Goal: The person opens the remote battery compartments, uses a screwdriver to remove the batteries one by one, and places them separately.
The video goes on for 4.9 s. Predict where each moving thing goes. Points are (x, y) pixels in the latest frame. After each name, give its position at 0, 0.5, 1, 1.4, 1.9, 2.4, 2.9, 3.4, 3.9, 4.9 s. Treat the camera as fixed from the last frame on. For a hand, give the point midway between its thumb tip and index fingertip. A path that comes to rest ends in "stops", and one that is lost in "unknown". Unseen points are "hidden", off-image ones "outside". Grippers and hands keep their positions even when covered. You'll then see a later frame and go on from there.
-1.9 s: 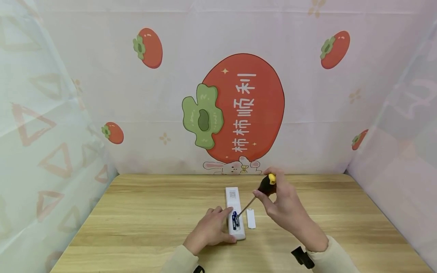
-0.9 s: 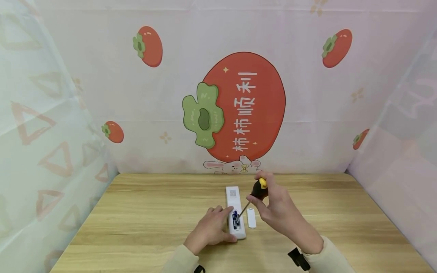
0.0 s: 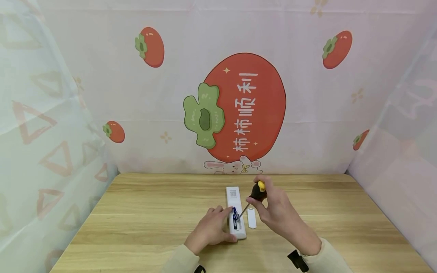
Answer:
black and yellow screwdriver: (254, 198) (252, 199) (252, 197) (252, 196) (253, 194) (250, 193) (246, 190) (244, 190) (243, 183) (241, 173)
blue battery: (236, 215) (235, 211) (246, 214) (253, 218) stops
right hand: (247, 194) (246, 196) (246, 194) (248, 193) (247, 191) (244, 191) (240, 186) (238, 186) (236, 176) (234, 165)

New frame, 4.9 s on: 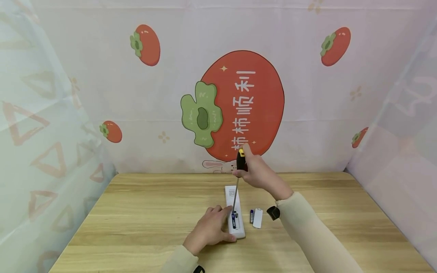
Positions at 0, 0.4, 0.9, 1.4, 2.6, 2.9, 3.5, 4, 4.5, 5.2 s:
black and yellow screwdriver: (239, 172) (242, 180) (243, 191) (244, 199) (243, 182) (243, 182) (242, 179) (242, 179) (244, 180) (248, 182)
right hand: (232, 164) (235, 173) (236, 188) (238, 197) (237, 176) (237, 175) (236, 172) (236, 172) (238, 173) (242, 173)

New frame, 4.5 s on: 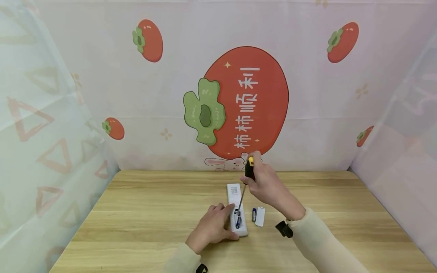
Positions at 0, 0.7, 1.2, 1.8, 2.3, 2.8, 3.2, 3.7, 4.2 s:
black and yellow screwdriver: (247, 179) (251, 181) (255, 182) (254, 184) (257, 183) (261, 181) (267, 178) (276, 186) (281, 194)
right hand: (241, 171) (246, 172) (250, 171) (249, 172) (254, 174) (258, 171) (266, 167) (275, 172) (279, 180)

